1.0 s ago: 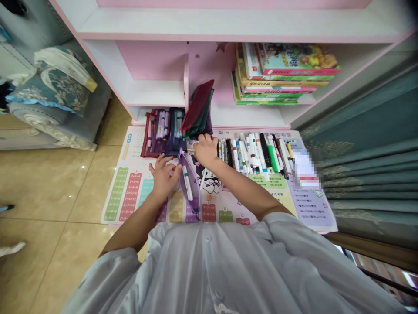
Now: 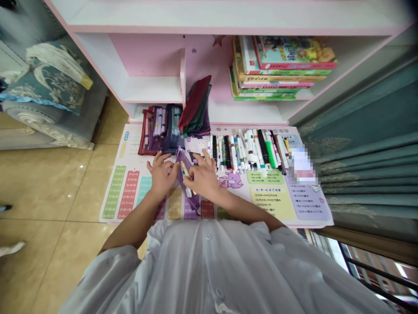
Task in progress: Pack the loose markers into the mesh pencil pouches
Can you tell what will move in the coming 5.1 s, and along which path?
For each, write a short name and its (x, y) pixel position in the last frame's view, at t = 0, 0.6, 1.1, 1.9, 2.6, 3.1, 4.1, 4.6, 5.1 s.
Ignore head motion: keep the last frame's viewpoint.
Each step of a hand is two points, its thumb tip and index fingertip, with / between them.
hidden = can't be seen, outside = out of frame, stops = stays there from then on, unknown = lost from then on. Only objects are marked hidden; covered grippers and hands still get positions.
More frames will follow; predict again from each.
cream marker with teal band: (186, 172) (186, 177) (186, 182) (186, 182) (186, 182) (186, 182) (186, 182) hidden hidden
white marker with teal band: (211, 145) (211, 145) (207, 156) (199, 172) (186, 174) (187, 182) (187, 182) hidden hidden
white marker with pink band: hidden hidden hidden hidden (209, 146) (209, 146) (203, 150) (184, 171) (183, 174)
right hand: (187, 178)/(189, 178) (184, 176)/(188, 178) (200, 168)/(205, 170) (198, 171)/(200, 176) (185, 180)/(187, 178) (204, 156)/(206, 158) (203, 161)/(205, 163) (186, 182)/(188, 183) (182, 182)/(185, 181)

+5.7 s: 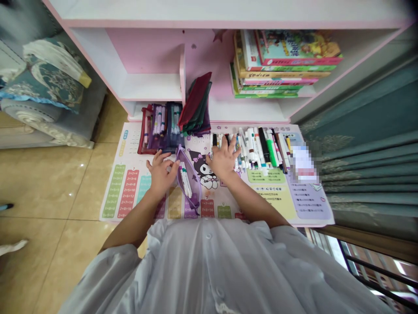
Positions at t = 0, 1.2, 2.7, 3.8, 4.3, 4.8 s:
white marker with blue-green band: (211, 147) (187, 174) (189, 180) hidden hidden hidden
black marker: (215, 141) (215, 141) (215, 145) (185, 173) (185, 174) (187, 178)
right hand: (209, 156)/(212, 151) (190, 186)/(193, 187) (212, 153)/(216, 151) (187, 185)/(190, 184) (184, 178)/(190, 180) (206, 155)/(210, 154)

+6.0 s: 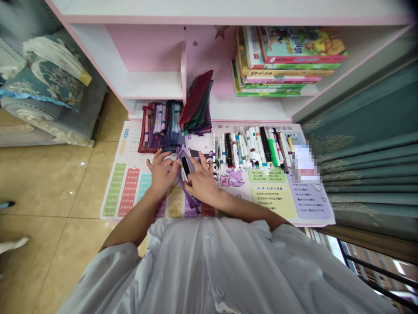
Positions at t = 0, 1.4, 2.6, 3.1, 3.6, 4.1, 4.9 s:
purple mesh pencil pouch: (186, 178) (199, 173) (192, 177) (208, 177) stops
black marker: (185, 168) (200, 171) (196, 176) (214, 177) stops
left hand: (177, 161)/(175, 169) (181, 166)/(179, 155) (169, 178)/(168, 179) (168, 179)/(167, 179) (172, 179)/(169, 180) stops
right hand: (186, 183)/(189, 184) (211, 180)/(211, 185) (212, 183)/(209, 181) (169, 180)/(173, 177) (171, 177)/(177, 178) (175, 179)/(175, 179) (170, 177)/(171, 179)

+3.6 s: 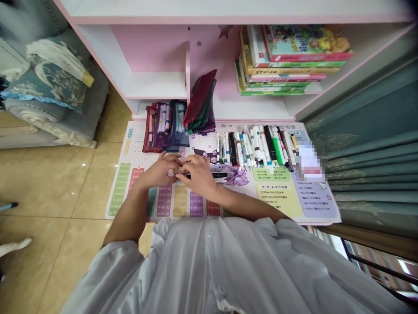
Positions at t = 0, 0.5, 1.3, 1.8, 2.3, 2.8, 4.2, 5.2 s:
purple mesh pencil pouch: (214, 176) (215, 176) (215, 174) (216, 172) (217, 170) (185, 177) (187, 177) (190, 177)
right hand: (176, 176)/(182, 177) (180, 178)/(181, 178) (176, 176)/(176, 178) (182, 175)/(184, 180) (184, 176)/(186, 182) (188, 175)/(189, 180) (194, 173)/(196, 179) (198, 173)/(200, 179)

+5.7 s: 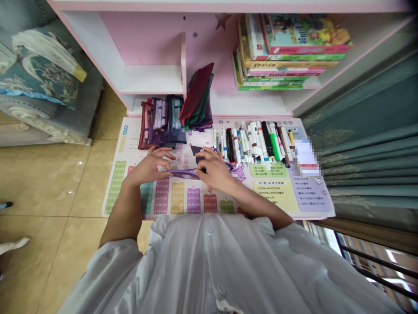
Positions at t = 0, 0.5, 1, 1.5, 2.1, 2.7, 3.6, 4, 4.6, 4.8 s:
purple mesh pencil pouch: (188, 174) (189, 174) (190, 174) (192, 174) (194, 174) (195, 174) (197, 174) (198, 174) stops
right hand: (197, 170)/(199, 176) (199, 171)/(201, 177) (200, 170)/(203, 176) (203, 170)/(206, 176) (207, 170)/(210, 177) (210, 170)/(213, 177) (216, 169)/(218, 177) (218, 170)/(220, 177) (222, 169)/(225, 176) (224, 169)/(226, 176)

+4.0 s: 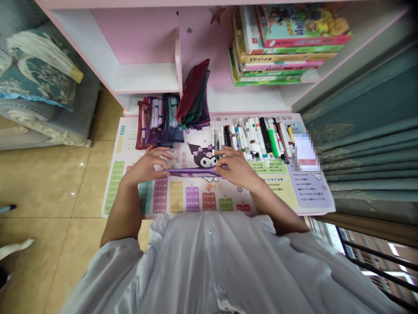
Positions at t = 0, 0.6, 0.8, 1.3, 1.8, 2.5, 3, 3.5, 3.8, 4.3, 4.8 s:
purple mesh pencil pouch: (196, 173) (198, 172) (198, 172) (198, 172) (199, 171) (200, 170) (201, 169) (201, 169) (200, 169) (205, 168) (200, 157)
left hand: (171, 174)/(165, 174) (170, 173)/(165, 173) (170, 173)/(165, 174) (170, 173)/(165, 173) (170, 173)/(165, 173) (170, 172)/(164, 173) (170, 174)/(165, 173) (170, 173)/(164, 173) (170, 173)/(165, 173) (185, 174)/(184, 171) (179, 164)/(177, 168)
right hand: (216, 168)/(218, 175) (220, 167)/(223, 174) (221, 167)/(224, 174) (224, 166)/(227, 173) (227, 166)/(230, 172) (230, 165)/(234, 171) (234, 163)/(238, 170) (236, 163)/(239, 170) (237, 162)/(240, 169) (234, 162)/(237, 169) (227, 155)/(227, 154)

